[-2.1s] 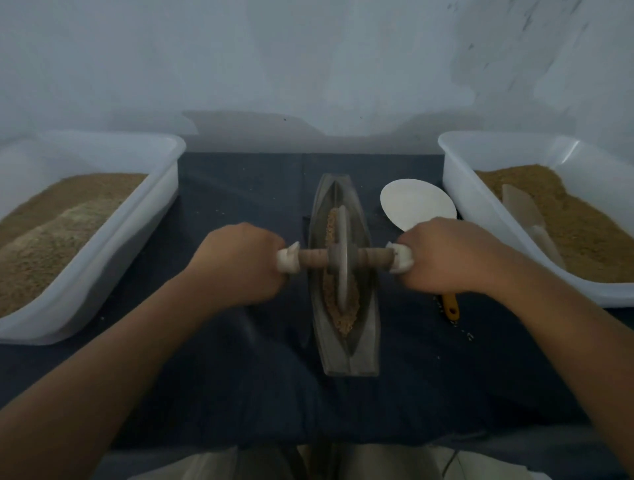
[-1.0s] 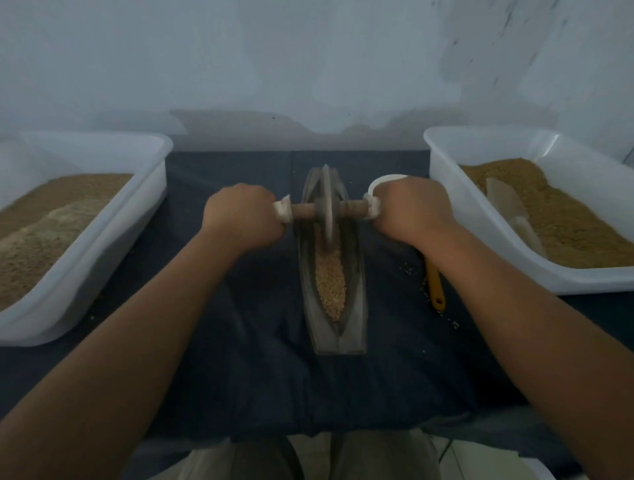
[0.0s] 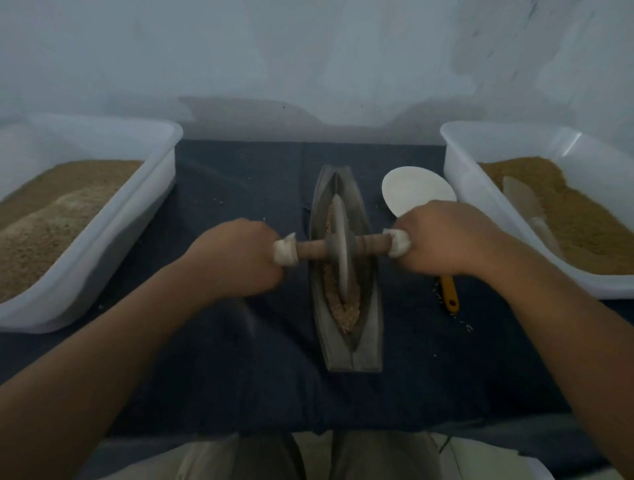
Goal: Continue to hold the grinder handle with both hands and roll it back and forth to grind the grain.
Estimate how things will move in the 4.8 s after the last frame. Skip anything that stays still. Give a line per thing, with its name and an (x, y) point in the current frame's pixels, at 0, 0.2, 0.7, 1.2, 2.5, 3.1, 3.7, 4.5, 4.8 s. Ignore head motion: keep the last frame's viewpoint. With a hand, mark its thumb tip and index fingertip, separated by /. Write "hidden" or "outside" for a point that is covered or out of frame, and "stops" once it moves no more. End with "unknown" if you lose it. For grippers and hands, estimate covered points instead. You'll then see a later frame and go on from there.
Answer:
metal grinding wheel with wooden handle: (342, 247) (343, 199) (341, 212) (347, 229) (345, 194) (347, 194) (346, 205) (340, 246) (345, 199)
left hand: (275, 267)/(256, 269) (288, 209)/(272, 208) (288, 221)/(269, 222) (283, 237)/(265, 233) (293, 201)/(274, 202) (297, 200)/(281, 196) (290, 215)/(278, 212) (268, 268)/(251, 265) (292, 207)/(277, 207)
right hand: (391, 249)/(404, 257) (381, 198)/(398, 214) (382, 208)/(403, 224) (391, 241)/(408, 250) (380, 202)/(397, 209) (379, 201)/(394, 210) (386, 209)/(403, 220) (390, 250)/(410, 258) (383, 201)/(399, 213)

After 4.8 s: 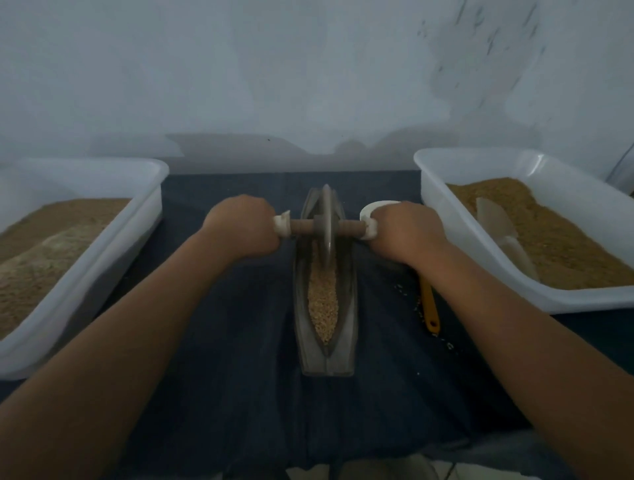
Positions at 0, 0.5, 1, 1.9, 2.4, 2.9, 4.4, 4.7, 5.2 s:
metal grinding wheel with wooden handle: (327, 227) (328, 222) (324, 221) (327, 284) (322, 275) (322, 260) (320, 220) (336, 284) (329, 277)
left hand: (276, 236)/(261, 237) (278, 233)/(263, 233) (274, 235)/(258, 236) (256, 300)/(235, 296) (260, 287)/(242, 289) (265, 273)/(247, 277) (280, 227)/(260, 234) (262, 289)/(239, 287) (265, 285)/(241, 286)
right hand: (363, 227)/(379, 237) (359, 221)/(379, 234) (356, 217)/(378, 230) (378, 281)/(404, 290) (379, 265)/(387, 277) (375, 245)/(387, 262) (357, 210)/(378, 221) (384, 277)/(407, 287) (381, 273)/(400, 280)

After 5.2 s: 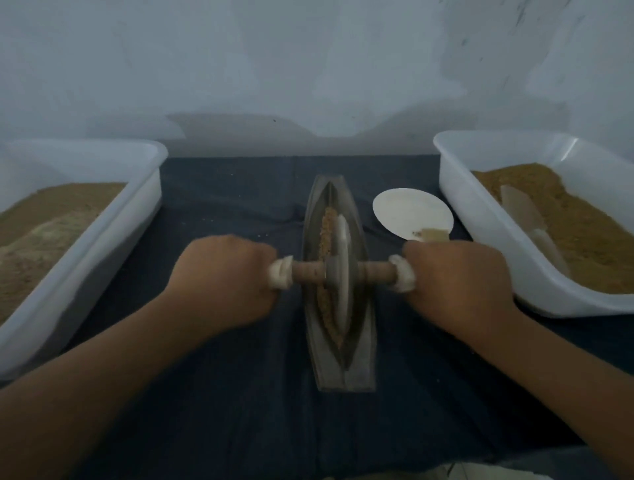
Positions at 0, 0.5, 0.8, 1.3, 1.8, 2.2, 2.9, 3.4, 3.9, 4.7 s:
metal grinding wheel with wooden handle: (341, 273) (339, 255) (337, 222) (345, 241) (344, 269) (333, 249) (342, 286) (339, 257) (340, 230) (339, 258)
left hand: (271, 281)/(245, 282) (276, 258)/(253, 263) (284, 230)/(263, 237) (290, 246)/(264, 249) (277, 274)/(249, 279) (276, 263)/(254, 268) (267, 294)/(235, 300) (272, 267)/(251, 270) (283, 235)/(262, 239) (277, 270)/(250, 277)
right hand: (398, 269)/(419, 277) (393, 243)/(410, 258) (376, 213)/(397, 222) (388, 237)/(405, 252) (395, 267)/(416, 277) (386, 241)/(402, 250) (400, 278)/(425, 286) (391, 250)/(413, 263) (384, 222)/(401, 239) (385, 249)/(410, 263)

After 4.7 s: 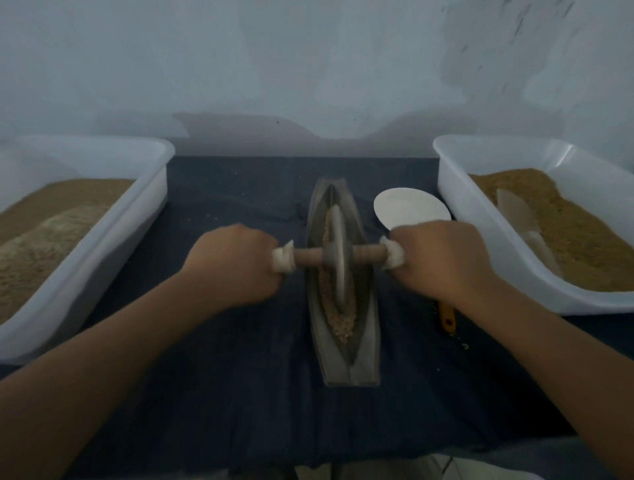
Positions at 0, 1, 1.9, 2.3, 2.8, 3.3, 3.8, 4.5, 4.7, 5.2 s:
metal grinding wheel with wooden handle: (339, 255) (345, 265) (330, 207) (341, 257) (347, 272) (335, 253) (337, 233) (340, 272) (341, 226) (347, 259)
left hand: (279, 266)/(253, 272) (272, 278)/(251, 277) (288, 217)/(268, 223) (278, 267)/(255, 272) (274, 278)/(250, 277) (275, 270)/(253, 272) (279, 247)/(263, 249) (265, 295)/(248, 293) (283, 240)/(262, 241) (278, 268)/(256, 268)
right hand: (383, 247)/(407, 261) (388, 263)/(412, 273) (370, 200)/(392, 214) (386, 257)/(409, 267) (384, 276)/(399, 290) (382, 252)/(401, 262) (378, 229)/(397, 244) (393, 271)/(421, 275) (374, 218)/(398, 236) (386, 259)/(413, 276)

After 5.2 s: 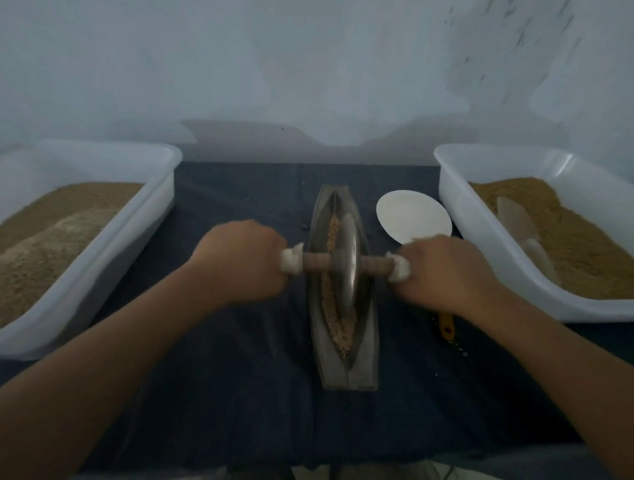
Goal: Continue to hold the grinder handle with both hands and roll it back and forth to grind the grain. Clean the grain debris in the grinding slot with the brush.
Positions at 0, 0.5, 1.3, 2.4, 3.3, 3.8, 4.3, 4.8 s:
metal grinding wheel with wooden handle: (347, 263) (343, 279) (338, 217) (341, 227) (344, 267) (340, 243) (335, 263) (321, 241)
brush with orange handle: (446, 322) (446, 322) (446, 322) (446, 322) (446, 322) (446, 322) (446, 322) (442, 289)
left hand: (280, 272)/(258, 271) (275, 285)/(247, 287) (291, 227)/(272, 232) (290, 235)/(271, 240) (281, 280)/(257, 284) (288, 250)/(268, 256) (287, 259)/(265, 283) (278, 258)/(275, 269)
right hand: (386, 264)/(412, 281) (396, 290)/(419, 296) (381, 216)/(396, 227) (375, 221)/(395, 237) (396, 277)/(403, 283) (392, 255)/(404, 258) (516, 179)/(487, 196) (427, 291)/(433, 262)

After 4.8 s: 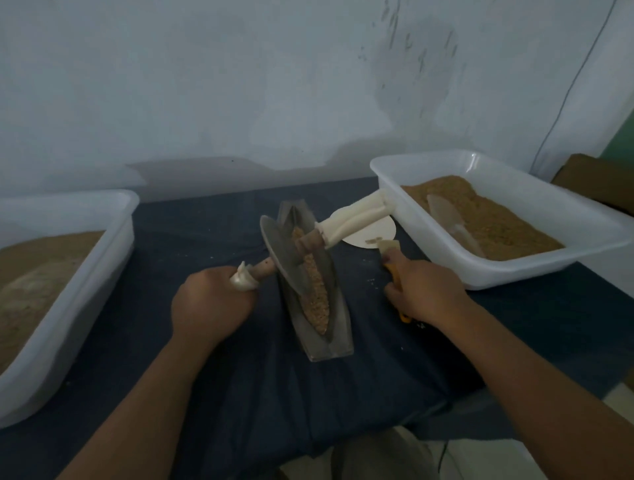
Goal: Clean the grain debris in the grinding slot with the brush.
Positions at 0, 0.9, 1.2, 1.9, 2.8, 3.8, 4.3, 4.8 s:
metal grinding wheel with wooden handle: (286, 255) (262, 238) (259, 233) (264, 233) (265, 231) (269, 232) (273, 234) (275, 237)
brush with orange handle: (395, 277) (318, 215) (314, 208) (317, 221) (322, 257) (318, 267) (333, 247) (358, 250)
left hand: (249, 277)/(248, 288) (239, 285)/(236, 283) (238, 279)/(233, 276) (238, 279)/(233, 283) (237, 274)/(234, 278) (242, 273)/(236, 280) (242, 274)/(235, 285) (243, 276)/(236, 288)
right hand: (385, 282)/(385, 257) (311, 205)/(319, 217) (312, 193)/(321, 210) (316, 200)/(326, 218) (321, 228)/(333, 250) (311, 240)/(326, 259) (335, 212)/(342, 235) (366, 216)/(366, 237)

